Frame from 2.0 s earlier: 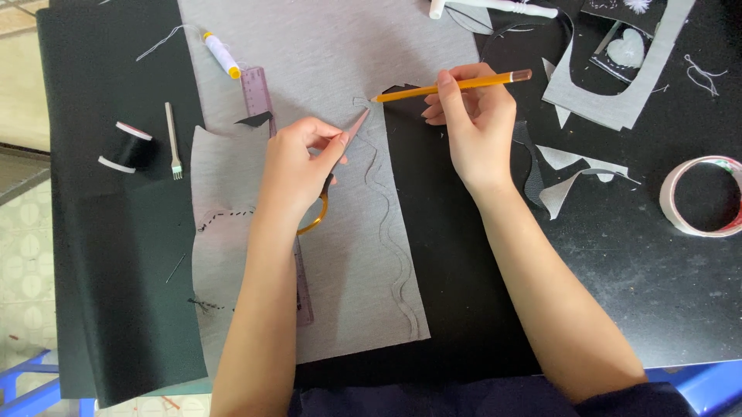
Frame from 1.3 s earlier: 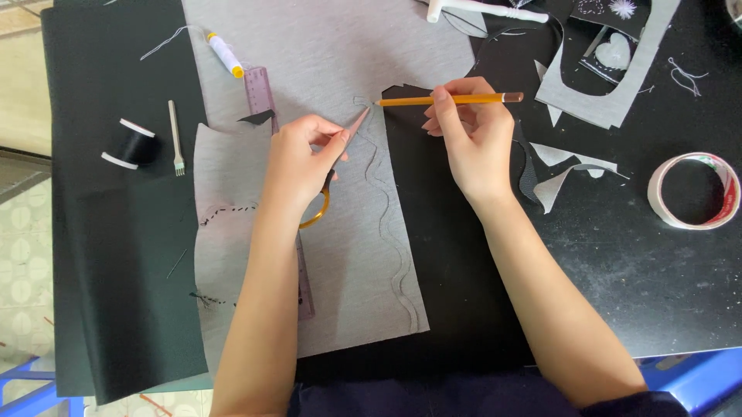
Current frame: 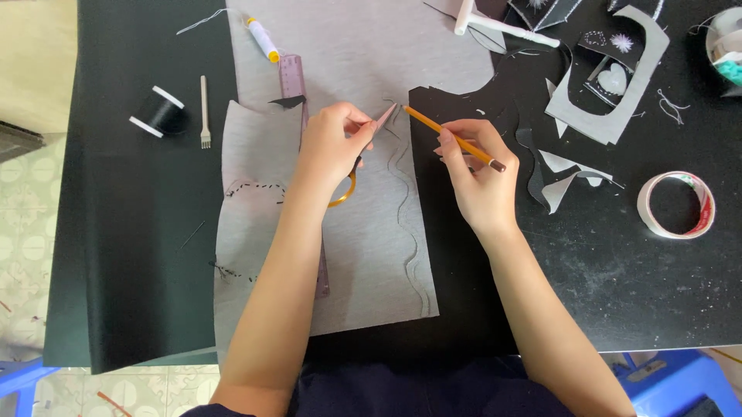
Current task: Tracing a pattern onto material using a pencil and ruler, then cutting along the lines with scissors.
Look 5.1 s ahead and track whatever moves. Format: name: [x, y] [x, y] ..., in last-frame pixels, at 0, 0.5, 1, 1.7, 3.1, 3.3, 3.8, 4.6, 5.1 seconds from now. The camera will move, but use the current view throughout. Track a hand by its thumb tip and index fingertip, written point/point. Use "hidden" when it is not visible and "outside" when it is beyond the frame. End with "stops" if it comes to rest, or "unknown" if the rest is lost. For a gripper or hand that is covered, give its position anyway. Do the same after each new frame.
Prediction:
yellow pencil: [453, 138] [443, 146] [440, 152] [434, 157] [423, 168] [427, 167] [438, 160] [449, 167] [453, 172]
right hand: [444, 133]/[444, 124] [433, 144]/[436, 133] [428, 149]/[431, 138] [422, 156]/[422, 145] [408, 167]/[411, 159] [413, 163]/[414, 159] [428, 148]/[426, 152] [439, 154]/[438, 158] [441, 162]/[440, 161]

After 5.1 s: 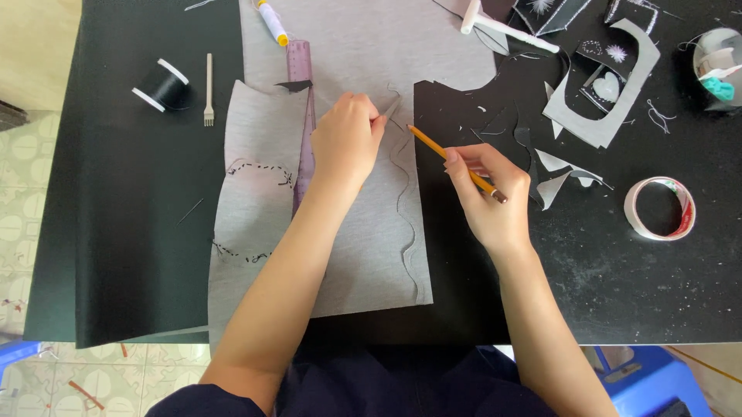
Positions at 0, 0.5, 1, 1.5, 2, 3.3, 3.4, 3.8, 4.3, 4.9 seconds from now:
yellow pencil: [457, 163] [457, 172] [456, 178] [457, 179] [458, 181] [456, 184] [457, 185] [454, 189] stops
scissors with amber handles: [359, 144] [359, 142] [358, 142] [359, 141] [362, 168] [366, 177] stops
left hand: [381, 122]/[374, 131] [381, 121]/[374, 130] [381, 120]/[373, 129] [382, 119]/[373, 128] [388, 141]/[376, 149] [383, 155]/[379, 160] stops
right hand: [446, 152]/[445, 153] [447, 165]/[445, 160] [444, 175]/[444, 167] [445, 174]/[444, 168] [446, 178]/[445, 172] [443, 184]/[444, 175] [442, 187]/[443, 178] [442, 191]/[442, 181] stops

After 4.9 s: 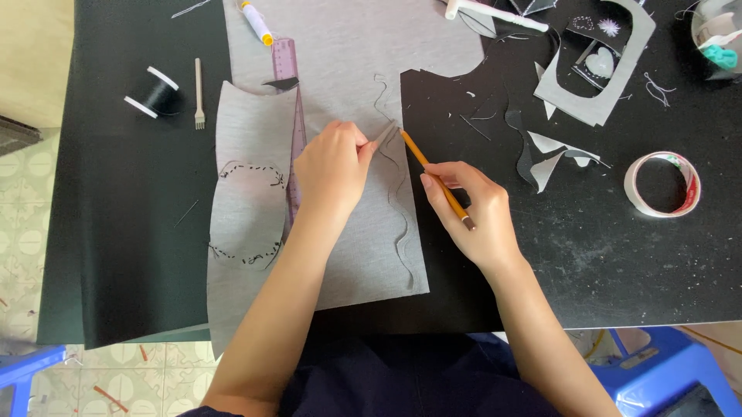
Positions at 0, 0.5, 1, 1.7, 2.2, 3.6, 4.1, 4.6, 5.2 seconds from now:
yellow pencil: [437, 178] [438, 178] [438, 178] [440, 178] [436, 180] [431, 186] [430, 190] [428, 195] [445, 183]
left hand: [371, 148]/[364, 155] [372, 147]/[362, 152] [374, 147]/[364, 153] [374, 147]/[365, 150] [375, 149]/[381, 144] [380, 153]/[386, 146] [380, 155]/[377, 136] [380, 156]/[376, 141] [383, 155]/[380, 149]
right hand: [426, 181]/[425, 171] [426, 182]/[427, 171] [426, 180]/[426, 172] [426, 181]/[427, 170] [422, 183]/[424, 173] [418, 189]/[420, 177] [415, 194]/[418, 181] [412, 198]/[414, 185] [432, 172]/[432, 178]

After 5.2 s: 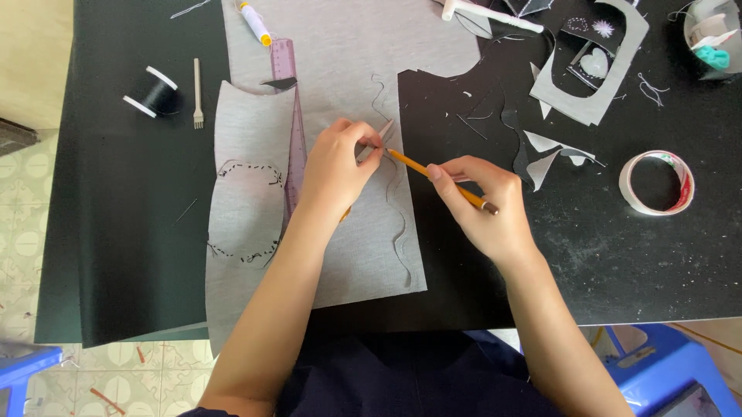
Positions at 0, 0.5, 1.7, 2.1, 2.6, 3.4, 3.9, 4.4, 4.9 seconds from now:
yellow pencil: [442, 181] [449, 176] [457, 176] [463, 180] [465, 192] [463, 212] [460, 221] [457, 230] [453, 235]
left hand: [381, 154]/[378, 148] [378, 152]/[379, 149] [390, 161]/[377, 149] [389, 162]/[376, 150] [389, 162]/[380, 149] [396, 170]/[387, 162] [396, 173]/[387, 161] [396, 172]/[385, 160] [394, 175]/[390, 171]
right hand: [428, 170]/[428, 176] [438, 162]/[436, 177] [445, 160]/[444, 177] [453, 164]/[449, 181] [453, 178]/[449, 188] [449, 204]/[446, 203] [445, 214]/[445, 211] [442, 225]/[440, 216] [436, 235]/[437, 226]

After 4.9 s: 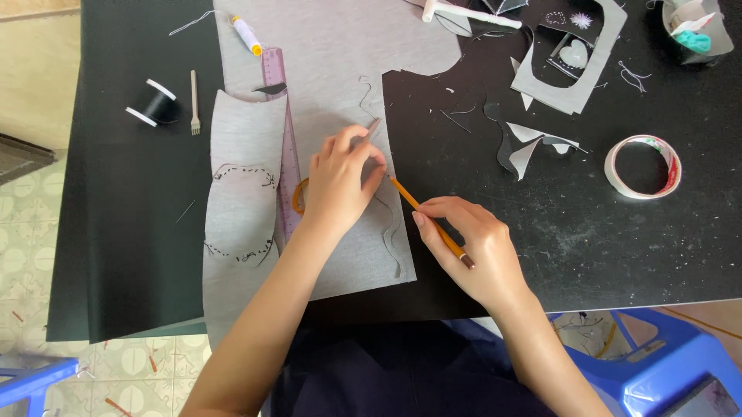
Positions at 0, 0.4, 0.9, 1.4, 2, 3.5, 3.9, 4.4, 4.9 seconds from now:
yellow pencil: [432, 221] [432, 222] [432, 223] [426, 229] [433, 229] [454, 241] [462, 255] [462, 264] [462, 263]
left hand: [382, 171]/[377, 167] [381, 172]/[380, 168] [380, 182]/[382, 169] [380, 182]/[381, 169] [379, 181]/[381, 169] [376, 181]/[387, 182] [376, 182]/[387, 186] [379, 186]/[379, 202] [380, 190]/[378, 204]
right hand: [416, 222]/[417, 214] [417, 222]/[416, 215] [416, 221]/[415, 215] [411, 227]/[410, 223] [416, 221]/[416, 224] [437, 236]/[436, 233] [442, 250]/[441, 246] [445, 260]/[444, 258] [444, 259]/[445, 257]

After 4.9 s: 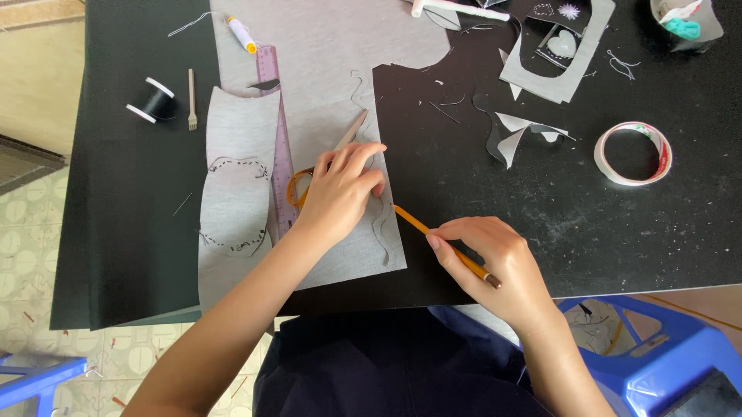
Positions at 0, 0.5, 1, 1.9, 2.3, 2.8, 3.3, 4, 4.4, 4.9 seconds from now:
yellow pencil: [445, 246] [445, 245] [444, 251] [434, 274] [430, 282] [426, 285] [431, 280] [491, 248] [495, 245] [456, 240]
left hand: [371, 180]/[368, 194] [390, 200]/[372, 199] [392, 201]/[372, 198] [391, 199]/[371, 197] [391, 199]/[371, 198] [390, 198]/[371, 198] [390, 199]/[372, 198] [389, 200]/[375, 194] [378, 201]/[370, 194] [378, 239]/[388, 211]
right hand: [427, 241]/[429, 240] [428, 243]/[428, 240] [429, 251]/[427, 245] [422, 279]/[420, 265] [414, 285]/[415, 274] [410, 290]/[411, 276] [419, 283]/[417, 271] [517, 247]/[477, 232] [523, 245]/[482, 228] [445, 240]/[441, 225]

